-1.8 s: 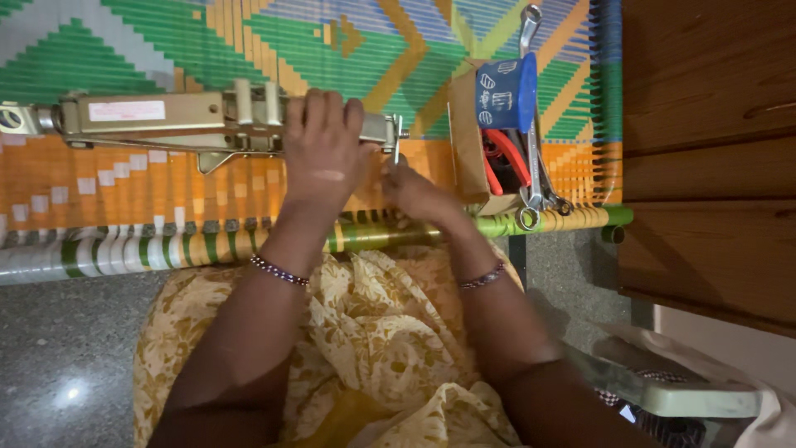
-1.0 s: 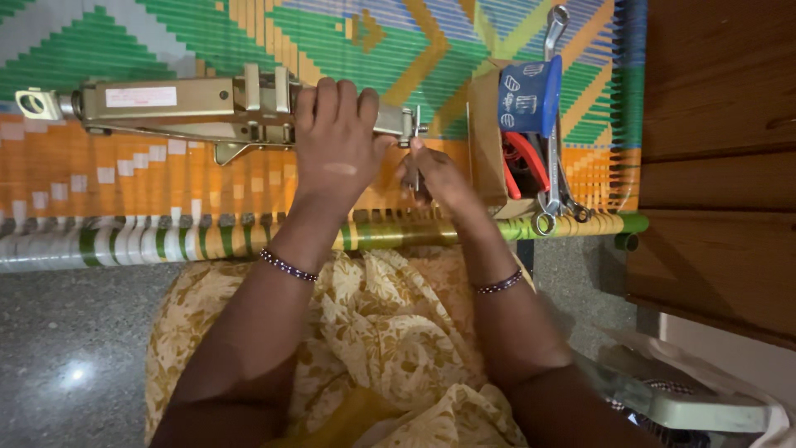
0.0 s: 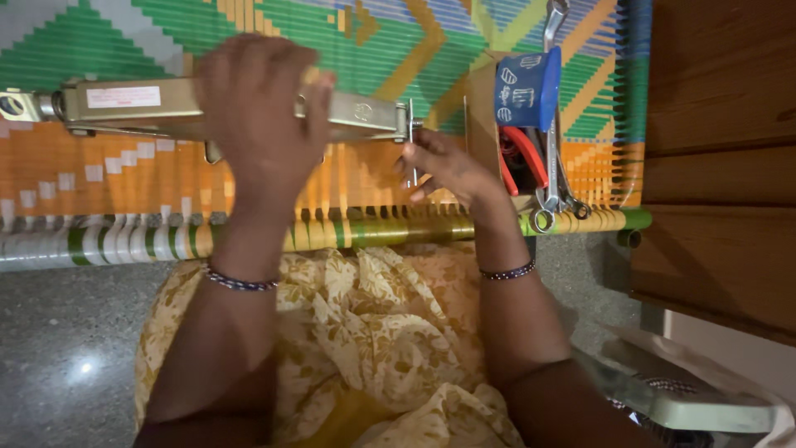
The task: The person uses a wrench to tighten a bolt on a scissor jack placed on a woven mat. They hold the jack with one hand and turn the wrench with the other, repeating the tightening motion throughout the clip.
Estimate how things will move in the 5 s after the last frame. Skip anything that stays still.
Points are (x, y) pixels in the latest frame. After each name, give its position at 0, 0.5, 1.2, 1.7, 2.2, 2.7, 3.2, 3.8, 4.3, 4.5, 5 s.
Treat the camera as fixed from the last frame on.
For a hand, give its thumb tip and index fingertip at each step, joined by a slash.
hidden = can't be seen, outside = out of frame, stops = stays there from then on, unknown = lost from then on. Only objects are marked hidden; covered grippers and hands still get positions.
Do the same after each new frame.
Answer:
metal scissor jack: (243, 108) (242, 108) (241, 107) (236, 108) (235, 115) (251, 106) (245, 111) (254, 112) (256, 106) (260, 113) (248, 112)
left hand: (322, 77)/(311, 67) (291, 80)/(260, 68) (277, 70)/(252, 74) (267, 68)/(248, 70) (283, 73)/(256, 68) outside outside/(9, 77) outside/(34, 92) outside/(39, 85) outside outside/(53, 81)
right hand: (406, 148)/(398, 142) (402, 156)/(393, 152) (389, 163)/(390, 153) (418, 118)/(391, 157) (417, 118)/(399, 153) (412, 126)/(400, 141) (433, 110)/(404, 127) (434, 114)/(409, 129) (436, 111)/(412, 131) (418, 142)/(405, 152) (390, 168)/(395, 161)

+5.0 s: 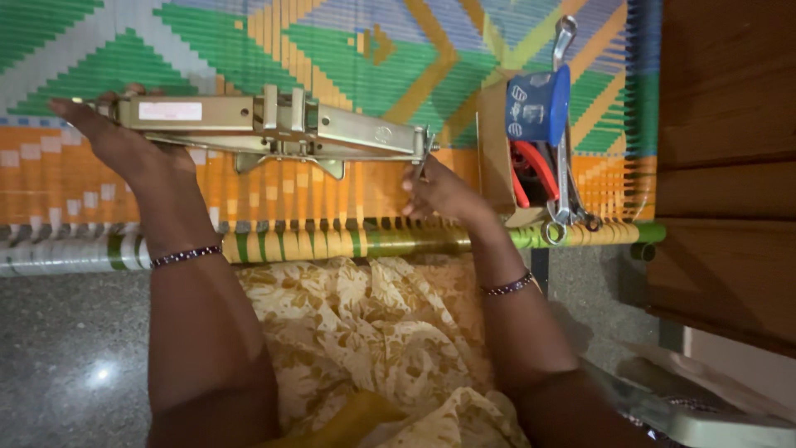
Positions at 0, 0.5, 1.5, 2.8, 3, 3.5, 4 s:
left hand: (51, 113)/(100, 99) (55, 108)/(97, 85) (315, 81)/(289, 97) (292, 78)/(275, 107) (288, 76)/(273, 109) (283, 76)/(280, 100) (275, 75)/(278, 93)
right hand: (403, 180)/(408, 173) (425, 150)/(408, 174) (411, 181)/(409, 182) (403, 179)/(410, 171) (398, 177)/(409, 176) (395, 181)/(406, 182) (398, 174)/(408, 176)

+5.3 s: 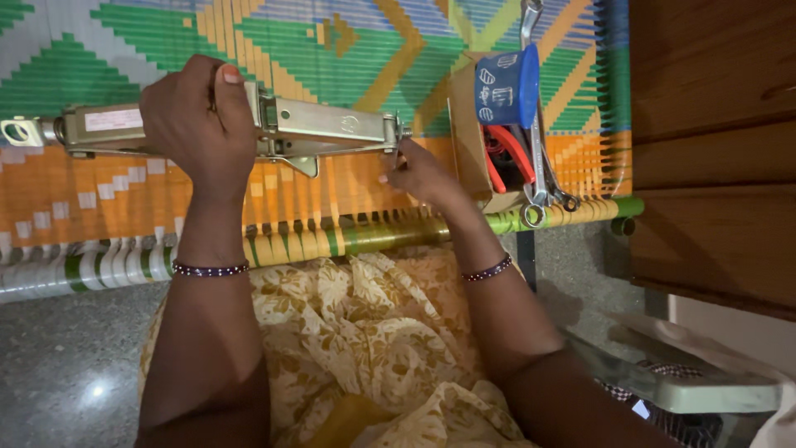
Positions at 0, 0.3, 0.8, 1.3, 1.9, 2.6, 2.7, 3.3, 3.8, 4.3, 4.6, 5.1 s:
metal scissor jack: (230, 126) (226, 123) (229, 123) (227, 126) (219, 125) (212, 123) (213, 124) (220, 126) stops
small silver wrench: (398, 142) (398, 142) (405, 135) (398, 114) (393, 127) (388, 131) (389, 131) (390, 153) (398, 163) (399, 151) stops
left hand: (221, 67)/(231, 91) (225, 66)/(232, 91) (235, 71)/(236, 90) (235, 76)/(237, 93) (195, 65)/(211, 84) (130, 66)/(178, 83) (136, 65)/(179, 81) (202, 67)/(224, 78) (200, 68)/(227, 81) (212, 70)/(229, 86) (215, 76)/(233, 89) (204, 68)/(224, 80)
right hand: (381, 177)/(388, 156) (380, 156)/(397, 156) (397, 150)/(391, 127) (410, 137)/(394, 98) (400, 144)/(386, 105) (386, 134)/(382, 109) (389, 138)/(383, 115) (391, 184)/(391, 152) (400, 149)/(387, 167) (398, 127)/(377, 168) (406, 152)/(393, 160) (399, 210)/(394, 153)

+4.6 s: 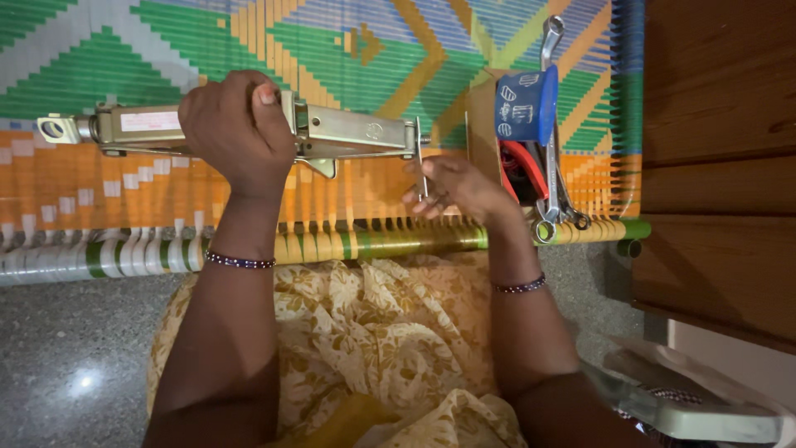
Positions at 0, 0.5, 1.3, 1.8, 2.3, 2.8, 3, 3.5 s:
metal scissor jack: (259, 129) (258, 129) (245, 117) (238, 113) (231, 118) (238, 121) (241, 119) (258, 121)
small silver wrench: (420, 158) (418, 158) (416, 129) (413, 132) (404, 157) (410, 153) (417, 122) (419, 137)
left hand: (259, 82)/(271, 94) (248, 74)/(263, 86) (238, 59)/(243, 75) (187, 64)/(207, 68) (176, 58)/(196, 65) (195, 63)/(212, 67) (207, 63)/(221, 68) (245, 76)/(255, 82)
right hand: (426, 163)/(412, 169) (415, 219)/(413, 163) (416, 171)/(407, 130) (408, 167)/(405, 145) (375, 207)/(387, 176) (383, 196)/(394, 152) (435, 137)/(433, 96) (436, 132)/(409, 147)

